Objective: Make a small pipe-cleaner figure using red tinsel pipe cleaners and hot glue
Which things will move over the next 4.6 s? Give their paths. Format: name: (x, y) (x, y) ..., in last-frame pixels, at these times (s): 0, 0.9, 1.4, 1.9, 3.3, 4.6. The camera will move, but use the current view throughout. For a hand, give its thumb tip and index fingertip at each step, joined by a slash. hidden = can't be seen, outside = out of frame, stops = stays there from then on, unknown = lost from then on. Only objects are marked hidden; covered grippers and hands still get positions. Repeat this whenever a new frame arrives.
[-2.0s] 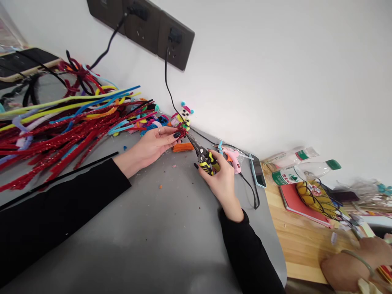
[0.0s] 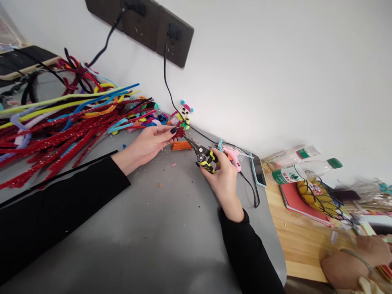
left hand: (180, 131)/(174, 131) (181, 135)/(175, 126) (183, 140)/(175, 129) (184, 140)/(175, 131) (182, 135)/(175, 126) (183, 139)/(178, 128)
right hand: (204, 163)/(208, 150) (204, 162)/(211, 149) (203, 162)/(210, 149) (199, 164)/(205, 152) (203, 163)/(209, 150) (196, 165)/(201, 152)

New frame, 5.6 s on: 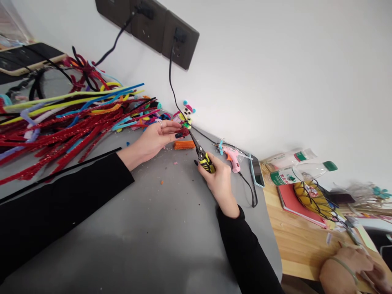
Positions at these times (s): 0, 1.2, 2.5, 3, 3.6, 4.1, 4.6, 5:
left hand: (184, 137)/(179, 128) (187, 142)/(183, 134) (183, 134)/(180, 136) (184, 135)/(181, 137) (183, 134)/(181, 135) (182, 135)/(181, 130) (182, 134)/(177, 129) (182, 136)/(175, 130)
right hand: (199, 164)/(200, 158) (198, 163)/(202, 151) (197, 164)/(201, 150) (198, 163)/(203, 148) (200, 163)/(201, 151) (204, 161)/(210, 147) (199, 163)/(204, 148) (198, 163)/(204, 148)

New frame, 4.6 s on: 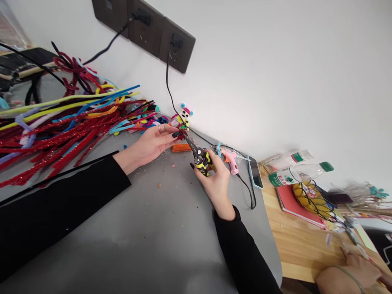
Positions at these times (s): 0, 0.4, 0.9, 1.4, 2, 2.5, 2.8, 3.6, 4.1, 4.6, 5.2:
black and yellow pliers: (200, 156) (199, 157) (203, 155) (185, 175) (183, 181) stops
orange pipe-cleaner block: (181, 149) (181, 149) (181, 149) (181, 149) (179, 149) (185, 153) (184, 155) (183, 155) (184, 156) (185, 154) (200, 150)
small red tinsel pipe-cleaner piece: (181, 134) (180, 134) (183, 134) (176, 130) (175, 128) (181, 132) (182, 137) (182, 137) (182, 140) (177, 132) (177, 148)
left hand: (180, 137)/(175, 132) (180, 140)/(173, 133) (181, 139)/(172, 133) (172, 126)/(169, 125) (177, 130)/(174, 122) (184, 140)/(178, 127) (187, 143)/(182, 131) (185, 142)/(183, 133) (182, 136)/(183, 134) (176, 135)/(175, 126) (179, 150)/(184, 146)
right hand: (197, 166)/(203, 151) (196, 166)/(202, 151) (202, 163)/(206, 152) (186, 187)/(185, 164) (186, 152)/(179, 145) (188, 157)/(186, 151) (186, 158)/(184, 152) (186, 158)/(184, 152) (186, 158)/(185, 153) (187, 155)/(187, 149) (202, 151)/(199, 142)

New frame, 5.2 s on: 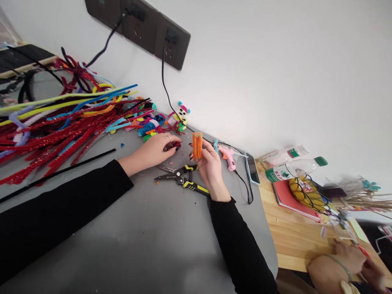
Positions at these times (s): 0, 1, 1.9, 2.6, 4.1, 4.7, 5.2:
orange pipe-cleaner block: (197, 146) (188, 150) (187, 149) (184, 150) (186, 156) (189, 151) (182, 158)
left hand: (177, 147)/(181, 144) (173, 133)/(175, 135) (170, 132)/(170, 135) (174, 134)/(174, 138) (177, 147)/(179, 150) (166, 129)/(170, 131) (166, 130)/(173, 123)
right hand: (199, 148)/(196, 139) (193, 145)/(190, 146) (194, 147)/(192, 145) (192, 148)/(190, 148) (196, 149)/(194, 148) (198, 148)/(197, 145) (194, 155)/(191, 144)

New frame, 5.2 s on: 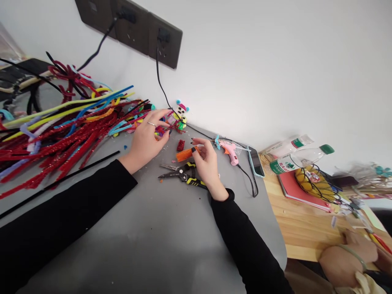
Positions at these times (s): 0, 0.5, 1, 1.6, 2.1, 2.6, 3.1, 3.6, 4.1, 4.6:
small red tinsel pipe-cleaner piece: (181, 145) (181, 145) (181, 145) (181, 145) (181, 145) (183, 135) (190, 138) (189, 142) (190, 143) (191, 146)
blue pipe cleaner: (97, 104) (97, 104) (108, 97) (194, 98) (241, 139) (255, 145) (196, 145) (201, 146) stops
left hand: (166, 129)/(172, 122) (103, 90)/(94, 93) (106, 95)/(87, 100) (176, 94)/(173, 95) (185, 132)/(185, 132) (184, 137)/(184, 134) (195, 144)/(191, 137) (193, 136)/(192, 137) (192, 135)/(191, 140) (194, 138)/(192, 142)
right hand: (195, 152)/(192, 142) (198, 152)/(193, 140) (200, 152)/(196, 140) (204, 142)/(206, 130) (261, 137)/(245, 138) (258, 139)/(250, 132) (201, 146)/(194, 149) (201, 146)/(197, 150) stops

